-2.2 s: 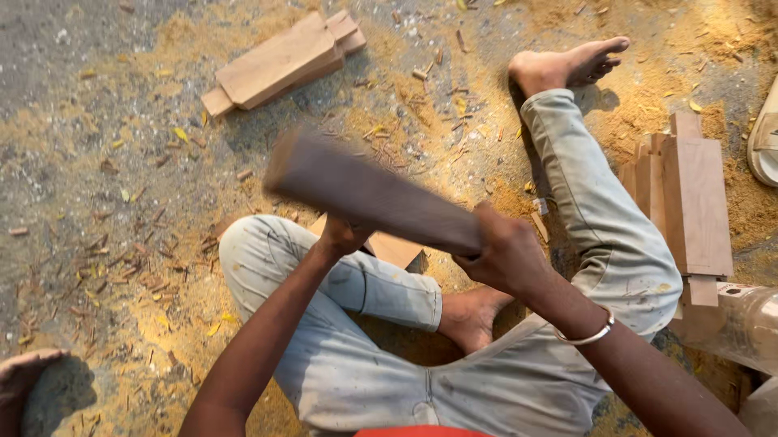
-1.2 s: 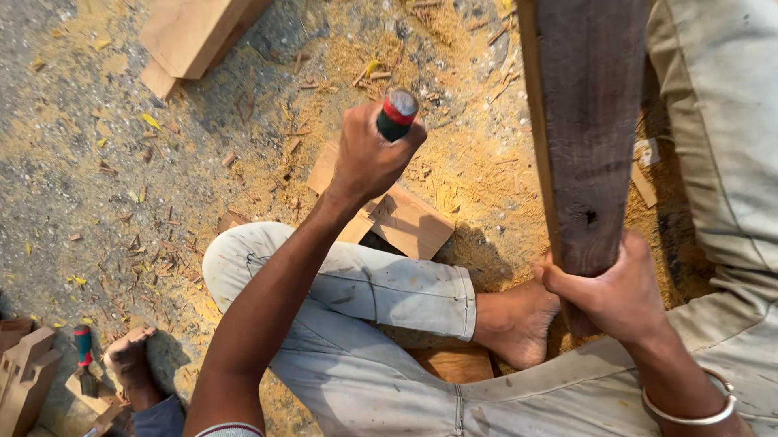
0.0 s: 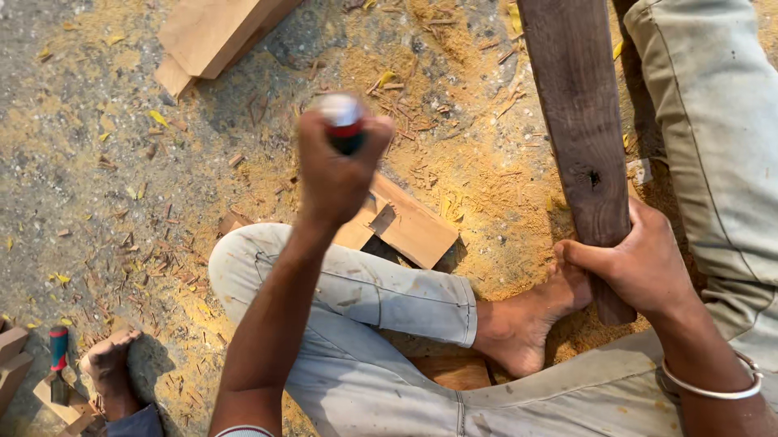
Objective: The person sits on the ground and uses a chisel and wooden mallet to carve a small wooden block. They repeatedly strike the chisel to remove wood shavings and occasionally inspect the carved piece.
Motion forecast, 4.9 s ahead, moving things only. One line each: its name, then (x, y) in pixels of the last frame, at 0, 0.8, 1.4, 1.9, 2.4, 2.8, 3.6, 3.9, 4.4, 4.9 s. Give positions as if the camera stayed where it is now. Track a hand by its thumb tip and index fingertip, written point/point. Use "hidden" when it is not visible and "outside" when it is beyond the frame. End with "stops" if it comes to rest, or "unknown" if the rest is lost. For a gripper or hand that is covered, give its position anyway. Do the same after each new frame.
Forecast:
dark wooden mallet: (581, 127) (660, 134) (541, 129) (554, 142) stops
chisel with green and red handle: (345, 141) (409, 145) (253, 155) (240, 140) (232, 129) (286, 133) (499, 121) (453, 142) (425, 171) (430, 170)
light wooden block with carved tenon: (355, 228) (355, 228) (355, 228) (355, 228) (355, 228) (355, 228) (352, 204) (330, 226) (348, 230) (356, 215)
left hand: (390, 115)/(368, 132) (433, 146)/(414, 152) (288, 110)/(274, 147) (273, 101)/(267, 132) (252, 89)/(251, 119) (317, 100)/(306, 116) (372, 220)/(349, 171) (355, 211)/(345, 175) (356, 212)/(346, 174) (369, 228)/(341, 199)
right hand: (566, 247)/(580, 219) (567, 224)/(601, 194) (565, 218)/(609, 190) (479, 229)/(493, 206) (426, 201)/(416, 194) (398, 200)/(412, 141) (478, 182)/(478, 187) (440, 211)/(465, 202) (428, 224)/(454, 206) (441, 221)/(455, 211)

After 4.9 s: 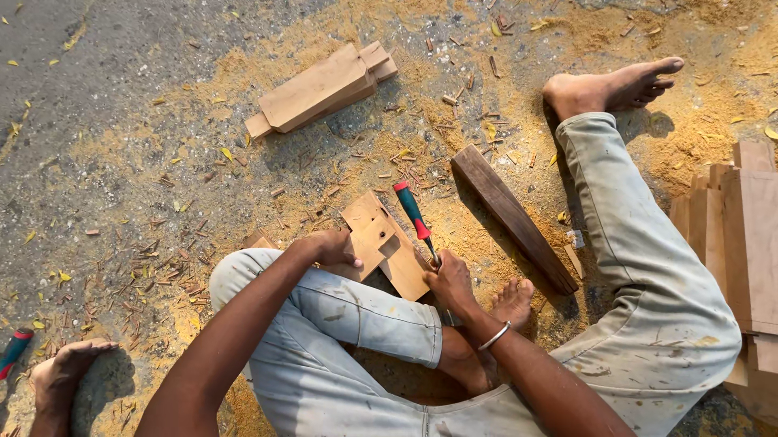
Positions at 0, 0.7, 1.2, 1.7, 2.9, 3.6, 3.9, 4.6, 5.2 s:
dark wooden mallet: (514, 218) (514, 218) (508, 207) (510, 201) (596, 149) (622, 225) (457, 204) (534, 217) (537, 238)
chisel with green and red handle: (422, 231) (415, 224) (365, 197) (398, 217) (392, 227) (384, 230) (376, 230) (355, 209) (373, 227)
left hand: (368, 267)/(347, 245) (399, 196)/(396, 188) (398, 191)/(387, 202) (429, 214)/(402, 222) (420, 223)/(397, 233) (411, 227)/(389, 236) (402, 228)/(394, 232) (384, 198)/(374, 216) (404, 220)/(390, 233)
right hand: (426, 273)/(438, 266) (405, 267)/(413, 273) (504, 247)/(527, 223) (504, 225)/(533, 234) (531, 259)/(558, 220) (524, 265)/(539, 240) (507, 270)/(532, 236) (498, 295)/(516, 271) (501, 311)/(508, 297)

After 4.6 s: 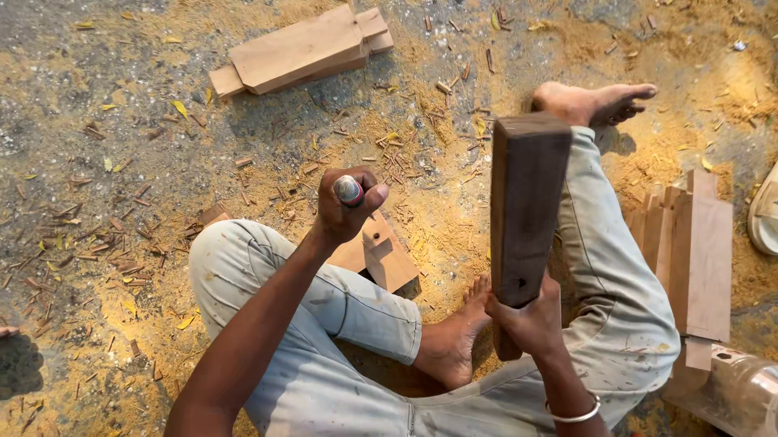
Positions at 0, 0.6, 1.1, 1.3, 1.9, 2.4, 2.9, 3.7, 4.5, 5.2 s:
dark wooden mallet: (525, 225) (524, 233) (524, 230) (519, 231) (517, 235) (657, 289) (683, 199) (468, 222) (525, 237) (501, 235)
chisel with green and red handle: (351, 198) (369, 220) (375, 223) (385, 226) (388, 228) (393, 226) (377, 232) (387, 237) (410, 193) (411, 193)
left hand: (386, 191)/(370, 207) (403, 215)/(385, 227) (414, 221)/(389, 236) (420, 224)/(397, 236) (422, 228)/(396, 239) (426, 226)/(399, 235) (408, 233)/(385, 241) (417, 233)/(397, 241) (430, 199)/(412, 206) (430, 198)/(415, 200)
right hand: (485, 297)/(503, 275) (481, 311)/(487, 297) (484, 313)/(491, 295) (482, 312)/(488, 294) (481, 315)/(487, 301) (624, 302)/(640, 253) (542, 295)/(573, 272) (488, 298)/(517, 272) (490, 304)/(504, 283) (489, 295)/(504, 280)

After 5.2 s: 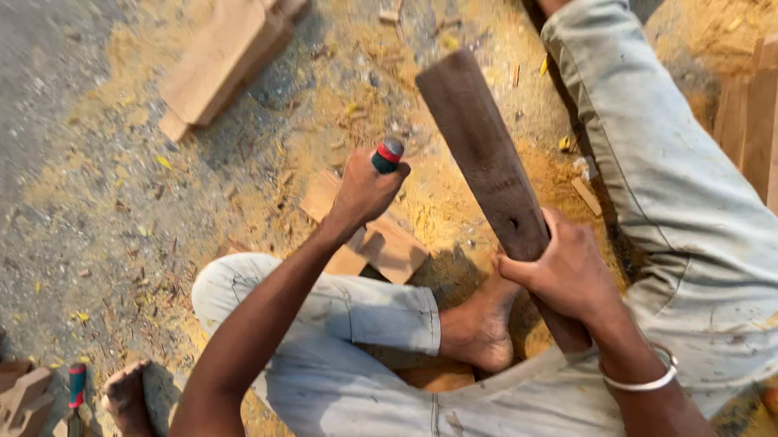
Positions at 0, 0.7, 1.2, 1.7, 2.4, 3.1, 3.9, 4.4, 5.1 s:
dark wooden mallet: (496, 188) (516, 176) (484, 200) (505, 149) (537, 151) (537, 151) (537, 151) (520, 127) (517, 141)
chisel with green and red handle: (382, 165) (380, 167) (381, 175) (192, 191) (425, 181) (481, 166) (229, 204) (244, 233) (245, 280)
light wooden block with carved tenon: (346, 259) (346, 259) (346, 259) (346, 259) (344, 238) (325, 206) (298, 273) stops
left hand: (405, 163)/(391, 171) (407, 166)/(392, 178) (406, 178)/(388, 184) (205, 154)/(201, 179) (347, 228)/(332, 207) (326, 241)/(310, 221) (321, 159)/(307, 124) (234, 210)/(247, 226) (251, 266)/(260, 279)
right hand: (502, 264)/(526, 234) (507, 251)/(538, 213) (492, 265)/(512, 230) (526, 202)/(553, 173) (418, 211)/(433, 227) (460, 198)/(476, 217) (401, 22)/(382, 15) (506, 172)/(567, 121) (494, 200)/(503, 195)

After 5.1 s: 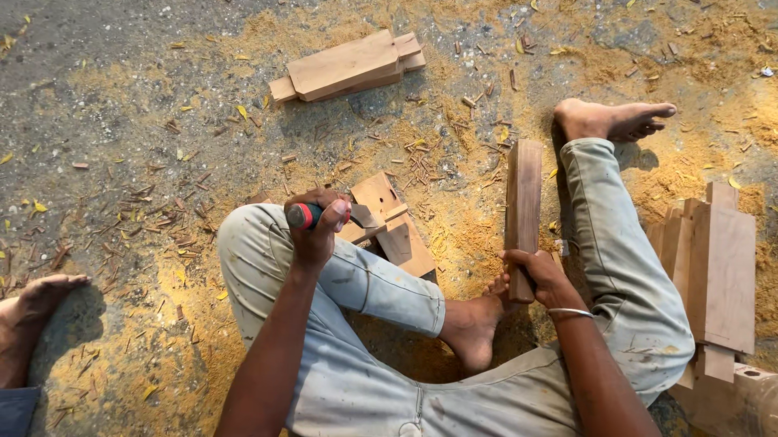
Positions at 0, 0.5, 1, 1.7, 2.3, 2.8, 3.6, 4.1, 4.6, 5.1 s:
dark wooden mallet: (524, 218) (504, 203) (432, 124) (367, 17) outside (223, 94) (229, 168) (429, 90) (526, 183) (503, 193)
chisel with green and red handle: (328, 215) (338, 218) (340, 215) (335, 213) (319, 217) (327, 210) (315, 213) (306, 214) (336, 215) (336, 211)
left hand: (342, 205)/(337, 220) (354, 212)/(343, 228) (353, 206)/(349, 215) (349, 204)/(341, 216) (351, 198)/(346, 194) (353, 195)/(353, 203) (357, 197)/(353, 187) (314, 201)/(309, 214) (348, 199)/(340, 220) (354, 193)/(346, 213)
right hand: (501, 249)/(503, 252) (493, 266)/(501, 263) (416, 104)/(436, 73) (430, 69)/outside (347, 154)/(386, 6) (401, 208)/(442, 137) (414, 198)/(448, 157) (495, 242)/(526, 188) (486, 278)/(498, 274) (475, 279)/(492, 272)

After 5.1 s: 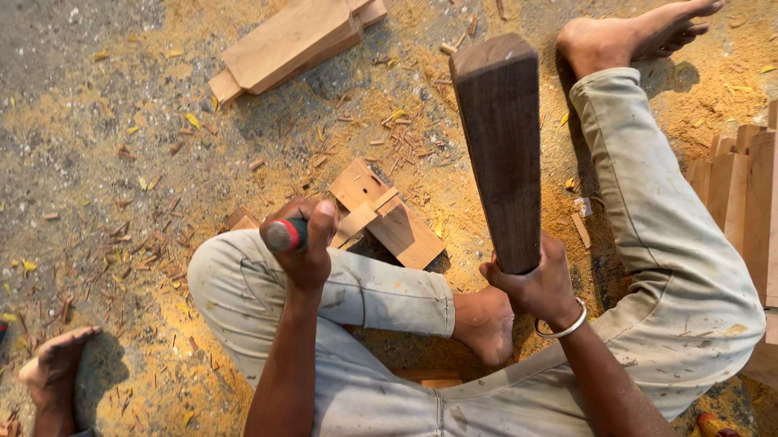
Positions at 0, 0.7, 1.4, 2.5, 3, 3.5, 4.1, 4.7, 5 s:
dark wooden mallet: (504, 158) (509, 165) (494, 173) outside (343, 142) outside (495, 179) (485, 176) (441, 129)
chisel with green and red handle: (306, 231) (308, 242) (308, 240) (320, 212) (321, 210) (272, 201) (362, 212) (321, 228) (328, 237)
left hand: (322, 205)/(319, 229) (319, 227)/(316, 248) (319, 223)/(316, 243) (332, 193)/(335, 207) (326, 193)/(329, 203) (290, 175)/(290, 195) (375, 232)/(355, 219) (327, 217)/(326, 233) (338, 229)/(335, 243)
right hand: (482, 268)/(502, 257) (487, 268)/(503, 254) (485, 272)/(502, 261) (338, 222)/(359, 119) (472, 173)/(480, 137) (437, 209)/(465, 137) (510, 270)/(525, 243) (500, 267)/(518, 241) (485, 248)/(505, 212)

